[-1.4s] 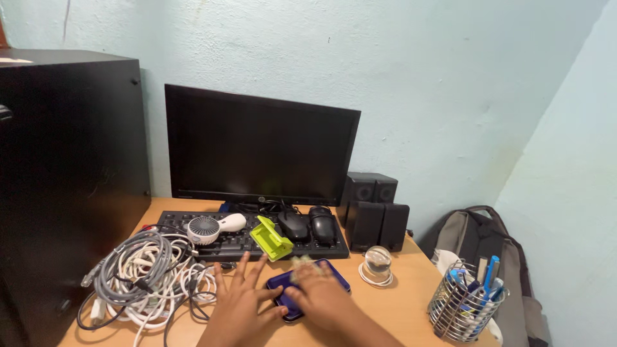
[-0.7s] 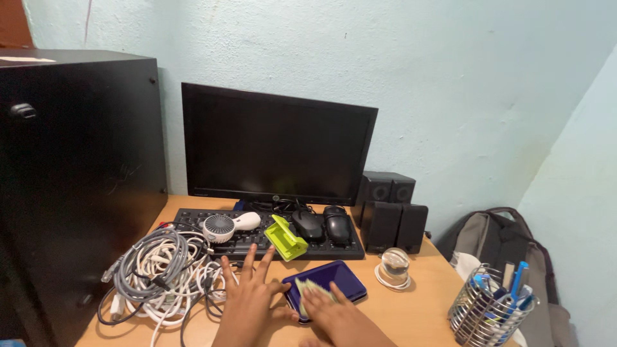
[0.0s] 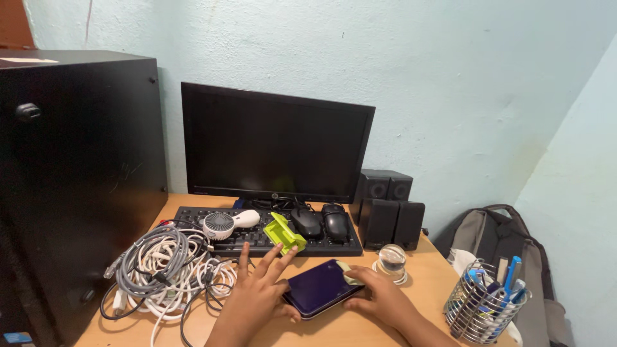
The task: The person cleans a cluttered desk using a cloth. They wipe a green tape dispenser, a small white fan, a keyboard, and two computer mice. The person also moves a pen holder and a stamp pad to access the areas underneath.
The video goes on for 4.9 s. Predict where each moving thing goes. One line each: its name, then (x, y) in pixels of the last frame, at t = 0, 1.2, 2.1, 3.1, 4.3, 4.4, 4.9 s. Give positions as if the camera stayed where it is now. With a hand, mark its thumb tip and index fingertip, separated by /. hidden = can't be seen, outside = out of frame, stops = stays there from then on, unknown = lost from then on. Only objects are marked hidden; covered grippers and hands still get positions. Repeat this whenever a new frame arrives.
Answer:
blue and white stamp pad tin: (323, 287) (312, 287) (315, 282) (311, 279) (313, 281) (321, 287) (372, 310)
pale green cloth: (349, 273) (339, 280) (308, 271) (332, 257) (319, 264) (328, 273) (355, 288)
left hand: (298, 318)/(282, 289) (283, 291)/(281, 277) (292, 309)/(282, 278) (291, 310)/(281, 275) (290, 310)/(279, 271) (292, 311)/(281, 262) (282, 276)/(267, 244)
right hand: (350, 306)/(348, 275) (331, 316)/(333, 284) (300, 304)/(300, 279) (317, 285)/(321, 264) (302, 321)/(311, 271) (313, 325)/(320, 282) (349, 275)/(347, 269)

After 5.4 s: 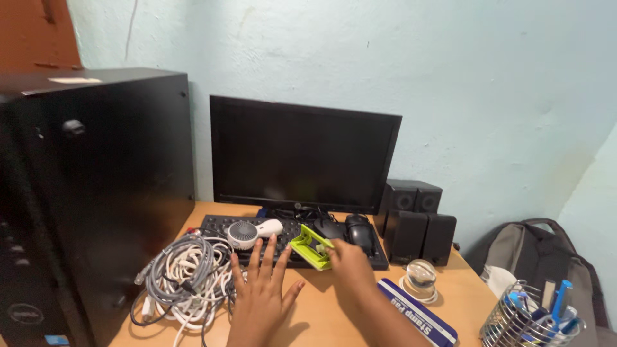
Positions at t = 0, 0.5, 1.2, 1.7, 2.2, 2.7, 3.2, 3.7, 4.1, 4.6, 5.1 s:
pale green cloth: (325, 251) (338, 265) (341, 256) (345, 258) (340, 257) (341, 257) (341, 257) (346, 251) (313, 251) (310, 266) (325, 257)
lime green hole punch: (312, 248) (320, 279) (321, 269) (325, 269) (327, 268) (322, 268) (320, 268) (322, 270) (306, 268) (313, 275) (310, 263)
left hand: (302, 282)/(286, 246) (243, 230)/(296, 220) (234, 214)/(302, 205) (238, 219)/(320, 219) (241, 217)/(312, 219) (256, 211)/(300, 209) (271, 213)/(291, 211) (311, 279)/(311, 244) (301, 262)/(301, 254) (296, 284)/(302, 247) (295, 286)/(305, 245)
right hand: (329, 250)/(329, 241) (337, 271)/(333, 260) (337, 263)/(336, 255) (337, 263)/(336, 254) (335, 262)/(336, 257) (335, 261)/(335, 257) (335, 262)/(336, 257) (339, 250)/(338, 250) (315, 263)/(318, 242) (324, 286)/(320, 262) (323, 274)/(319, 255)

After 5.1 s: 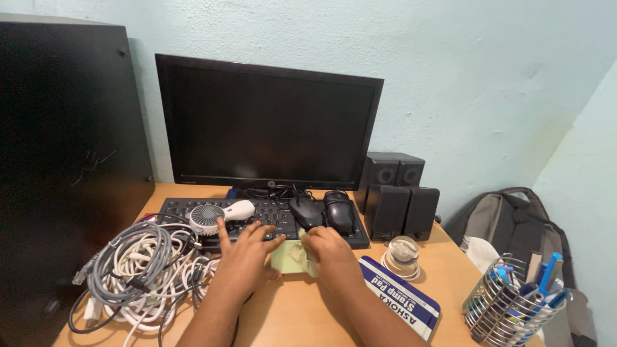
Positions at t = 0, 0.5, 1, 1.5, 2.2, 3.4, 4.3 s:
pale green cloth: (307, 250) (287, 257) (290, 270) (295, 265) (310, 250) (305, 266) (307, 267)
lime green hole punch: (290, 256) (302, 255) (300, 257) (296, 267) (303, 272) (298, 264) (295, 263)
left hand: (274, 282)/(284, 236) (279, 284)/(287, 238) (281, 283)/(287, 237) (281, 283)/(285, 238) (283, 253)/(279, 253) (274, 262)/(265, 255) (280, 260)/(271, 252)
right hand: (305, 269)/(299, 247) (290, 277)/(286, 261) (297, 280)/(294, 272) (299, 278)/(298, 255) (308, 248)/(304, 247) (301, 289)/(304, 285) (308, 286)/(303, 268)

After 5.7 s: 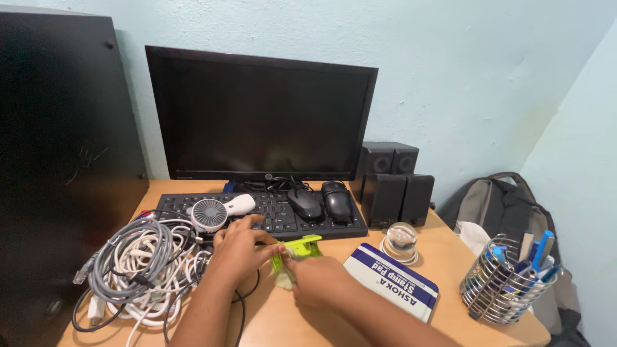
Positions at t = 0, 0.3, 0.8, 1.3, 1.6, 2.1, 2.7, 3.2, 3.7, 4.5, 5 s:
pale green cloth: (285, 273) (297, 261) (296, 235) (364, 227) (382, 236) (287, 228) (290, 219) (290, 225) (288, 224) (312, 210) (298, 210)
lime green hole punch: (297, 253) (295, 251) (295, 257) (369, 256) (389, 270) (393, 265) stops
small white handheld fan: (223, 210) (223, 210) (223, 210) (223, 210) (225, 207) (226, 206) (269, 223) (284, 230) (282, 230) (290, 232) (297, 236)
left hand: (282, 250)/(274, 244) (282, 251)/(273, 245) (278, 223)/(273, 215) (239, 214)/(220, 194) (234, 225)/(215, 194) (233, 230)/(204, 189) (285, 243)/(249, 180) (293, 248)/(265, 185) (293, 241)/(267, 192) (288, 244)/(277, 198) (297, 242)/(280, 204)
right hand: (303, 288)/(291, 259) (310, 277)/(297, 246) (312, 257)/(303, 239) (377, 241)/(373, 227) (385, 257)/(381, 236) (290, 250)/(292, 232) (309, 230)/(300, 217) (305, 235)/(289, 224) (284, 250)/(286, 212) (316, 210)/(304, 203) (308, 221)/(297, 205)

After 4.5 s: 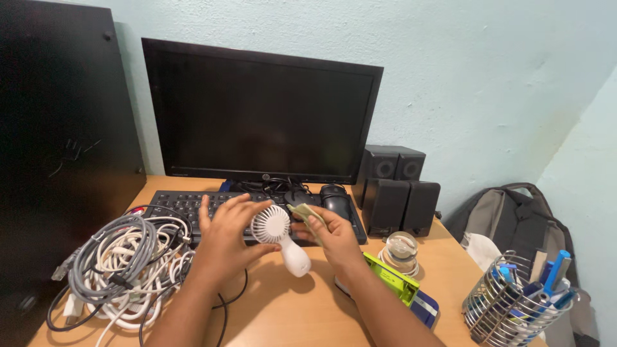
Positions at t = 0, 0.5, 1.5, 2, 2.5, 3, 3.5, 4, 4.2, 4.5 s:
pale green cloth: (308, 217) (291, 216) (299, 220) (303, 231) (273, 224) (274, 226) (303, 223) (302, 211) (295, 209) (301, 200)
small white handheld fan: (282, 239) (289, 244) (292, 254) (290, 248) (273, 235) (264, 232) (279, 231) (280, 226) (274, 224) (273, 221)
left hand: (279, 253)/(270, 203) (288, 251)/(273, 209) (290, 260)/(278, 212) (288, 256)/(275, 207) (271, 241)/(253, 202) (267, 234)/(244, 201) (276, 254)/(260, 204) (274, 250)/(261, 202) (272, 247)/(252, 202) (273, 244)/(250, 205)
right hand: (311, 218)/(301, 210) (301, 229)/(290, 211) (312, 234)/(289, 212) (318, 232)/(303, 222) (278, 272)/(276, 224) (277, 271)/(274, 228) (304, 223)/(301, 217) (307, 222)/(306, 211) (299, 239)/(286, 215) (302, 232)/(300, 203)

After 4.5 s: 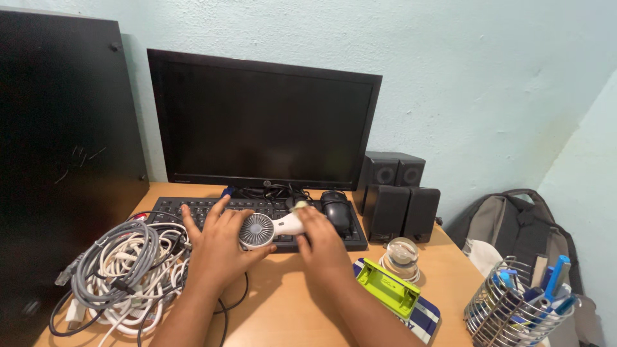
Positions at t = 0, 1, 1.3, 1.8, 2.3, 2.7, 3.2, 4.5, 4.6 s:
pale green cloth: (301, 206) (292, 228) (304, 226) (288, 235) (298, 243) (271, 233) (284, 261) hidden hidden
small white handheld fan: (273, 227) (290, 246) (280, 238) (278, 247) (285, 252) (271, 251) (276, 260) (323, 286) (323, 286)
left hand: (273, 250)/(251, 211) (290, 283)/(280, 239) (274, 266)/(263, 214) (270, 269)/(262, 210) (271, 268)/(260, 208) (276, 275)/(268, 207) (274, 281)/(266, 213) (186, 209)/(276, 201) (195, 207)/(278, 204)
right hand: (302, 238)/(300, 210) (295, 234)/(298, 208) (310, 235)/(302, 218) (291, 266)/(281, 236) (287, 235)/(298, 229) (268, 264)/(265, 244) (271, 277)/(270, 255) (296, 229)/(309, 211) (300, 227)/(312, 211)

